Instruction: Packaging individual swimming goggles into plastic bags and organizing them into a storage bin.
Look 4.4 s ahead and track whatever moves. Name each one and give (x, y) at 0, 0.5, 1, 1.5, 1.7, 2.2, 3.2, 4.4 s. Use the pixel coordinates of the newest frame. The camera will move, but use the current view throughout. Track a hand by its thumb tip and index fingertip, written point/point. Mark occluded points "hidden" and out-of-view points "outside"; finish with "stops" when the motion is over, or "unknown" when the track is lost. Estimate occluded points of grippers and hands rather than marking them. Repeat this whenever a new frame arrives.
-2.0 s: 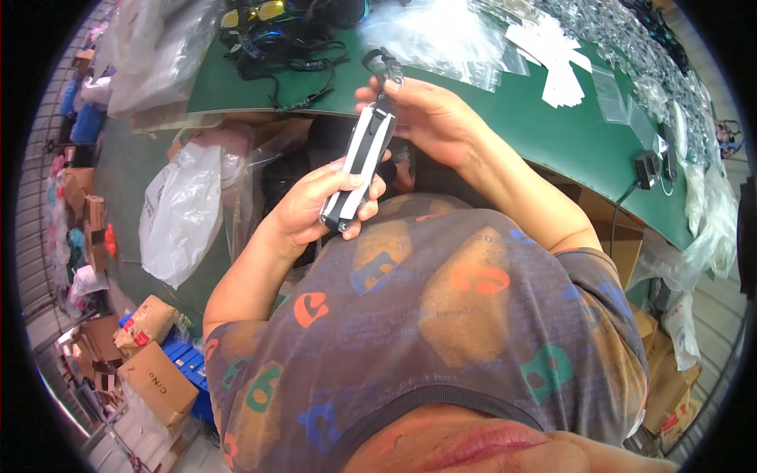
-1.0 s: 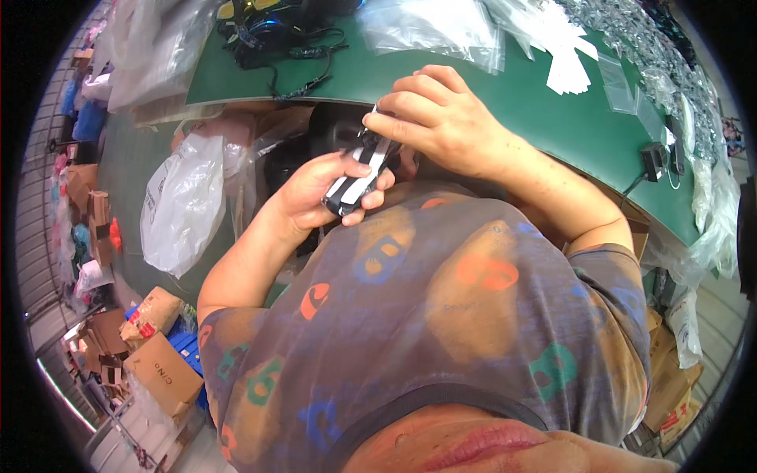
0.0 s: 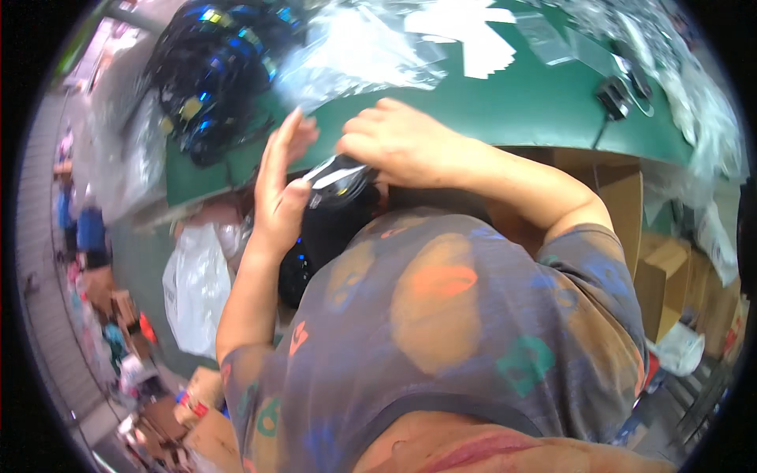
black swimming goggles with mirrored lenses and white paper insert: (341, 180) (363, 123) (361, 91) (572, 79) (567, 87) (548, 79) (549, 81) (511, 112)
small clear plastic bag: (542, 38) (542, 38) (542, 38) (542, 38) (542, 38) (534, 39) outside (425, 130)
left hand: (307, 187)/(299, 111) (398, 152)/(368, 80) (384, 89)/(388, 82) (495, 58)/(500, 39) (552, 31)/(560, 28) (532, 62)/(537, 58) outside (423, 166)/(426, 158)
right hand: (377, 170)/(355, 152) (378, 141)/(369, 115) (373, 127)/(356, 115) (547, 91)/(548, 87) (548, 97)/(548, 97) (535, 97)/(543, 90) (528, 97)/(532, 96) (502, 123)/(494, 108)

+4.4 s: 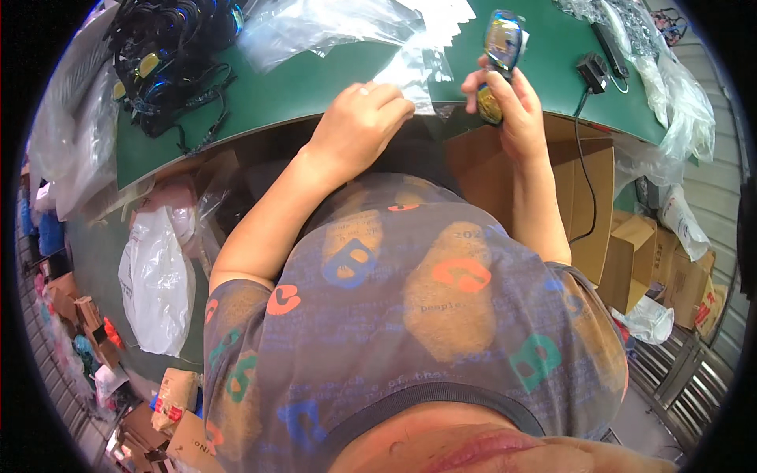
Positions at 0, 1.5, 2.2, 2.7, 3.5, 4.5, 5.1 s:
black swimming goggles with mirrored lenses and white paper insert: (498, 66) (349, 122) (362, 119) (367, 125) (349, 175) (343, 156) (317, 137)
small clear plastic bag: (405, 80) (345, 163) (348, 168) (343, 167) (310, 140) (263, 138) (286, 128)
left hand: (400, 120)/(404, 110) (346, 174)/(343, 170) (349, 161)/(346, 157) (330, 158)/(319, 146) (313, 161)/(311, 135) (310, 171)/(305, 169) (318, 169)/(311, 167)
right hand: (490, 75)/(479, 62) (354, 162)/(344, 136) (359, 158)/(353, 133) (365, 163)/(361, 130) (371, 193)/(357, 153) (346, 136)/(326, 166) (335, 162)/(333, 120)

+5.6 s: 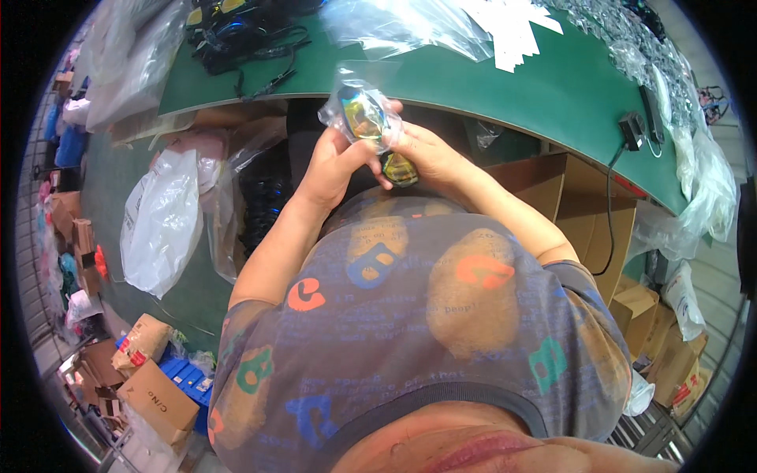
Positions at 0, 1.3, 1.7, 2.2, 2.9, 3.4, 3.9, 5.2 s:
black swimming goggles with mirrored lenses and white paper insert: (378, 134) (412, 66) (402, 53) (403, 66) (392, 63) (394, 172) (391, 172) (385, 170)
small clear plastic bag: (360, 106) (399, 43) (396, 49) (400, 63) (400, 72) (394, 172) (397, 171) (385, 170)
left hand: (373, 136)/(388, 108) (387, 66)/(390, 59) (404, 100)/(405, 96) (389, 92)/(388, 85) (394, 108)/(373, 111) (387, 183)/(368, 179) (403, 178)/(402, 161) (369, 162)/(369, 145)
right hand: (386, 133)/(367, 145) (432, 94)/(431, 61) (419, 79)/(429, 71) (416, 105)/(421, 79) (450, 104)/(447, 86) (408, 223)/(384, 135) (388, 181)/(388, 146) (387, 186)/(383, 151)

